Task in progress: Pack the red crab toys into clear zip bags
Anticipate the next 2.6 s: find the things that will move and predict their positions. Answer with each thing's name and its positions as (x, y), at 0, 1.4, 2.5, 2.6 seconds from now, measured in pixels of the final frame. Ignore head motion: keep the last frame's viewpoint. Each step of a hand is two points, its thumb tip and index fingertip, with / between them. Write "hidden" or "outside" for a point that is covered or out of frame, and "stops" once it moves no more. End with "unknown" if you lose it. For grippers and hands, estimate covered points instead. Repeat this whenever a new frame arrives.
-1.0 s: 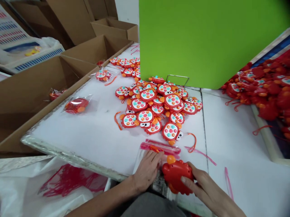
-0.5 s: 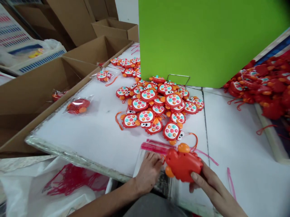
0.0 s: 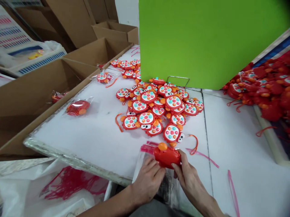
red crab toy: (167, 157) (161, 184) (165, 181) (166, 181)
clear zip bag: (156, 172) (160, 179) (163, 177) (163, 178)
left hand: (164, 172)/(165, 174) (155, 159)/(160, 164) (154, 157)/(155, 159) (152, 157)/(154, 160)
right hand: (177, 164)/(177, 151) (159, 155)/(156, 158) (181, 166)/(181, 167) (183, 167)/(182, 170)

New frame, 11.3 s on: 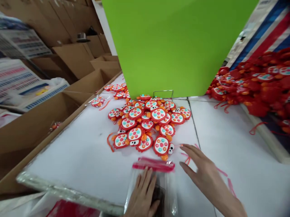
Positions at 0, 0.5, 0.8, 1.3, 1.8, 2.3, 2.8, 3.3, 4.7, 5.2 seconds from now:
red crab toy: (162, 145) (161, 150) (181, 153) (173, 141) (167, 201) (157, 173) (160, 178) (152, 214) (150, 209) (152, 207)
clear zip bag: (153, 188) (153, 188) (153, 188) (153, 188) (148, 198) (148, 200) (141, 202) (149, 206) (149, 204) (149, 201)
pink plastic strip: hidden hidden hidden hidden hidden hidden hidden hidden (179, 177) (191, 184)
left hand: (153, 199)/(157, 177) (156, 196)/(160, 180) (152, 188)/(158, 176) (156, 186)/(160, 181) (153, 187)/(158, 183) (155, 195)/(160, 190) (137, 174)/(140, 175) (147, 174)/(148, 181) (141, 178)/(145, 184) (142, 178)/(144, 181)
right hand: (178, 161)/(175, 149) (163, 160)/(156, 142) (190, 149)/(185, 145) (178, 146)/(182, 138) (176, 199)/(172, 187) (163, 181)/(166, 163) (169, 183)/(171, 166) (163, 192)/(160, 199) (200, 177)/(202, 176) (176, 181)/(177, 178)

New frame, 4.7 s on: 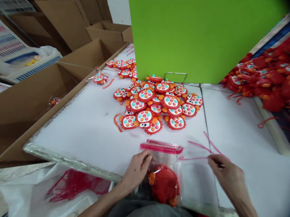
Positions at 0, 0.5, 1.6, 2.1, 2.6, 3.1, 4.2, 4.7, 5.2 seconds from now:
red crab toy: (164, 183) (165, 182) (62, 102) hidden hidden hidden hidden hidden hidden
red crab toy: (176, 122) (176, 122) (175, 122) (198, 144) (189, 160) (184, 167) (167, 190) (162, 186) (167, 180)
clear zip bag: (163, 179) (162, 177) (61, 100) hidden hidden hidden hidden hidden hidden
clear zip bag: hidden hidden (159, 170) (159, 170) (159, 170) (159, 172) (164, 185) (161, 183) (166, 176)
pink plastic strip: (195, 159) (214, 165) stops
left hand: (152, 156)/(155, 162) (153, 157)/(154, 159) (99, 144)/(97, 132) (164, 173)/(169, 162) (163, 168)/(165, 165) (164, 168)/(165, 170) (156, 154)/(157, 161) (158, 160)/(162, 167) (153, 157)/(153, 160)
right hand: (207, 159)/(208, 159) (186, 161)/(185, 159) (170, 127)/(179, 114) (195, 149)/(195, 143) (193, 161)/(188, 162) (192, 173)/(184, 161) (172, 172)/(167, 173) (161, 159)/(157, 159) (228, 167)/(229, 167)

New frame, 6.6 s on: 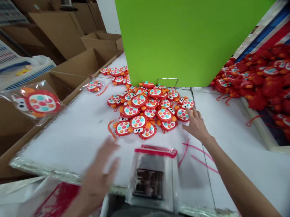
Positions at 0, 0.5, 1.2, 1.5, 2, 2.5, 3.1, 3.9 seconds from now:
red crab toy: (183, 115) (194, 116) (173, 180) (172, 157) (165, 164) (161, 188) (158, 191) (158, 191)
clear zip bag: (152, 177) (152, 177) (153, 178) (155, 182) (153, 183) (160, 185) (156, 185) (156, 186)
right hand: (184, 124)/(186, 109) (193, 119)/(194, 114) (184, 183)/(177, 166) (181, 165)/(177, 152) (176, 169)/(175, 152) (170, 172)/(164, 174) (164, 179)/(164, 182) (158, 159)/(156, 162)

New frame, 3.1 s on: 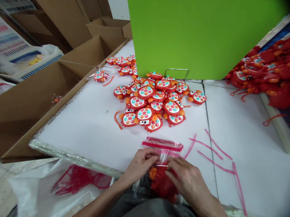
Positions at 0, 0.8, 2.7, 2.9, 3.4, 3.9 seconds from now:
red crab toy: (163, 182) (164, 182) (35, 73) (59, 87) hidden hidden
red crab toy: (172, 108) (172, 108) (171, 108) (172, 106) (181, 156) (180, 165)
clear zip bag: (162, 176) (162, 177) (29, 71) (56, 86) hidden hidden
left hand: (159, 157)/(160, 157) (159, 157)/(162, 164) (134, 160)/(139, 149) (160, 167)/(165, 156) (163, 166)/(164, 167) (164, 167)/(165, 169)
right hand: (168, 171)/(169, 174) (163, 151)/(161, 154) (172, 116)/(171, 103) (175, 112)/(174, 103) (186, 157)/(185, 147) (190, 168)/(183, 153)

